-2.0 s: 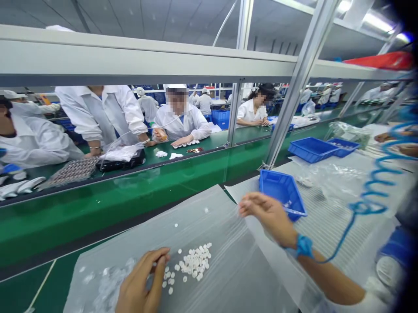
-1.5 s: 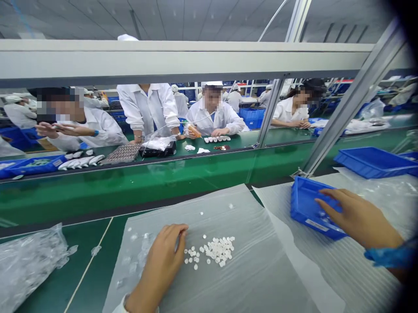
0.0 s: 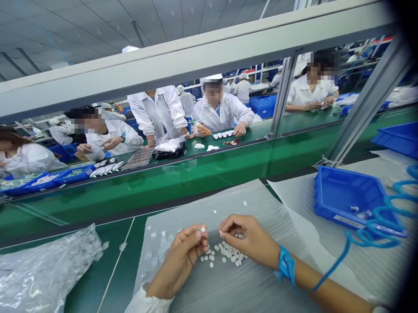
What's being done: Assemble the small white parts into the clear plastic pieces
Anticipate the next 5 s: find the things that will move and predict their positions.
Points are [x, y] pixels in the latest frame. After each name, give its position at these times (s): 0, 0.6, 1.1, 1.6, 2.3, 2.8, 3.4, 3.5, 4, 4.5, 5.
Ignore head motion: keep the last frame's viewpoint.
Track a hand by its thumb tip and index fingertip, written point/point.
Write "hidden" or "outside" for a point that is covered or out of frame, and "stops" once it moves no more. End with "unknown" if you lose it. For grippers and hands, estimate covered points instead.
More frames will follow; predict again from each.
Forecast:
clear plastic piece with white insert: [203, 230] [214, 241] [216, 246] [213, 249] hidden hidden hidden [327, 187] stops
small white round part: [220, 231] [219, 239] [219, 238] [219, 238] hidden hidden [227, 221] [228, 221] [226, 228] [225, 229] [223, 232]
clear plastic piece: hidden hidden hidden hidden hidden hidden hidden [209, 220] [220, 230] stops
left hand: [203, 231]/[208, 229] [213, 239]/[219, 236] [217, 242]/[224, 245] [215, 244]/[220, 249] [308, 208]/[307, 216] [226, 198]/[230, 197] [197, 219]/[199, 213] [208, 219]/[209, 213] [219, 230]/[223, 225] [225, 236]/[223, 229] [224, 239]/[222, 231]
right hand: [221, 234]/[222, 236] [221, 245]/[217, 244] [221, 251]/[216, 249] [223, 240]/[218, 239] unknown

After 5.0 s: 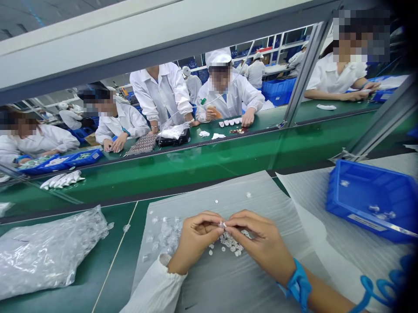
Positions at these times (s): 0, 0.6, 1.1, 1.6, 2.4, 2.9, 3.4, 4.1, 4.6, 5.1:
clear plastic piece: [221, 225] [223, 227] [224, 229] [223, 232] [296, 191] [367, 202] hidden hidden hidden hidden
clear plastic piece: hidden hidden hidden hidden hidden hidden [183, 221] [204, 209] [211, 215] [213, 216]
small white round part: hidden hidden hidden hidden hidden hidden hidden [234, 222] [236, 215] [239, 210]
left hand: [224, 230]/[222, 223] [224, 231]/[224, 224] [225, 234]/[223, 228] [226, 237]/[222, 232] [193, 202]/[191, 202] [181, 227]/[186, 219] [181, 221]/[189, 219] [208, 211]/[207, 205] [216, 216]/[215, 211] [218, 218]/[217, 211]
right hand: [230, 230]/[224, 225] [229, 233]/[223, 225] [228, 231]/[221, 227] [226, 234]/[223, 233] [300, 194]/[293, 188] unknown

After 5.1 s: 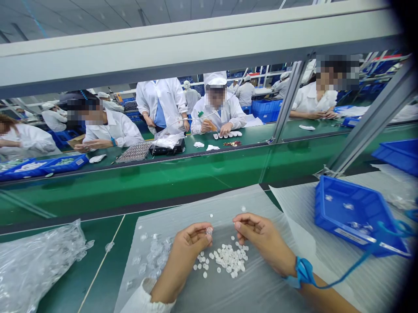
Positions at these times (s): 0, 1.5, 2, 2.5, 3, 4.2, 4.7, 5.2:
clear plastic piece: [209, 231] [220, 239] [221, 242] [223, 245] [224, 248] [226, 250] hidden hidden
small white round part: [235, 224] [223, 242] [224, 243] [224, 245] [225, 249] [227, 250] hidden hidden
left hand: [214, 233]/[212, 225] [224, 242]/[221, 236] [226, 244]/[226, 239] [227, 247]/[225, 241] [228, 251]/[227, 247] [228, 249]/[222, 250] unknown
right hand: [235, 223]/[233, 223] [225, 242]/[222, 242] [223, 244]/[224, 244] [227, 249]/[224, 241] [226, 255]/[227, 249] [224, 266]/[224, 248] [364, 201]/[358, 196] [250, 239]/[243, 239]

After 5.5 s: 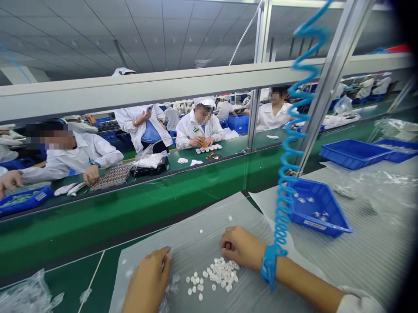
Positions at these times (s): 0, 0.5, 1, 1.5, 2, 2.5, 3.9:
clear plastic piece: hidden [188, 248] [198, 250] [205, 254] [210, 257] [211, 257] [196, 250]
small white round part: hidden hidden hidden [216, 249] [214, 255] [213, 257] [195, 249]
left hand: [168, 253]/[170, 247] [190, 250]/[191, 243] [202, 250]/[200, 243] [207, 256]/[206, 247] [214, 259]/[213, 251] [215, 260]/[212, 249] [200, 249]/[191, 252]
right hand: [226, 253]/[224, 253] [225, 242]/[223, 245] [220, 242]/[217, 244] [218, 253]/[217, 252] [220, 260]/[214, 259] [218, 261]/[213, 253] [219, 246]/[214, 249]

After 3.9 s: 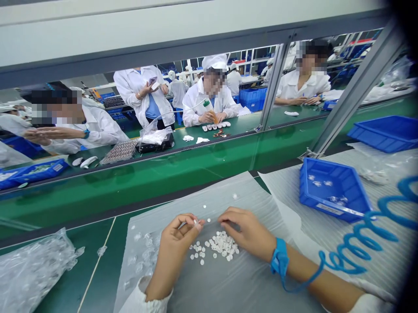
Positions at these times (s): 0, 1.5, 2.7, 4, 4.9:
clear plastic piece: [198, 224] [203, 224] [205, 226] [210, 232] [210, 239]
small white round part: [197, 223] [210, 227] [207, 228] [210, 232] [210, 240]
left hand: [201, 224]/[193, 225] [206, 226]/[203, 220] [208, 228]/[204, 222] [211, 232]/[213, 227] [213, 240]/[213, 238]
right hand: [222, 222]/[216, 225] [213, 233]/[208, 227] [208, 230]/[206, 226] [211, 235]/[212, 233] [207, 246]/[217, 239]

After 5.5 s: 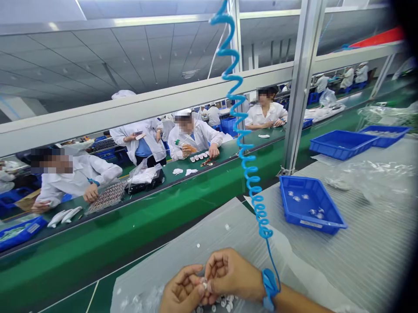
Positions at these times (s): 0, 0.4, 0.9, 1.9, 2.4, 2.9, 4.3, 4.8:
clear plastic piece: [204, 284] [204, 283] [209, 292] [226, 270] hidden hidden hidden hidden
small white round part: [205, 285] [205, 285] [210, 292] [226, 270] hidden hidden hidden hidden
left hand: [204, 283]/[202, 269] [205, 281]/[203, 267] [210, 290]/[207, 273] [205, 283]/[204, 265] [174, 299]/[174, 286] [181, 282]/[183, 281] [212, 282]/[212, 272] [214, 283]/[214, 273]
right hand: [203, 298]/[206, 279] [205, 286]/[210, 280] [208, 302]/[213, 284] [229, 278]/[224, 269] [281, 208]/[280, 201] unknown

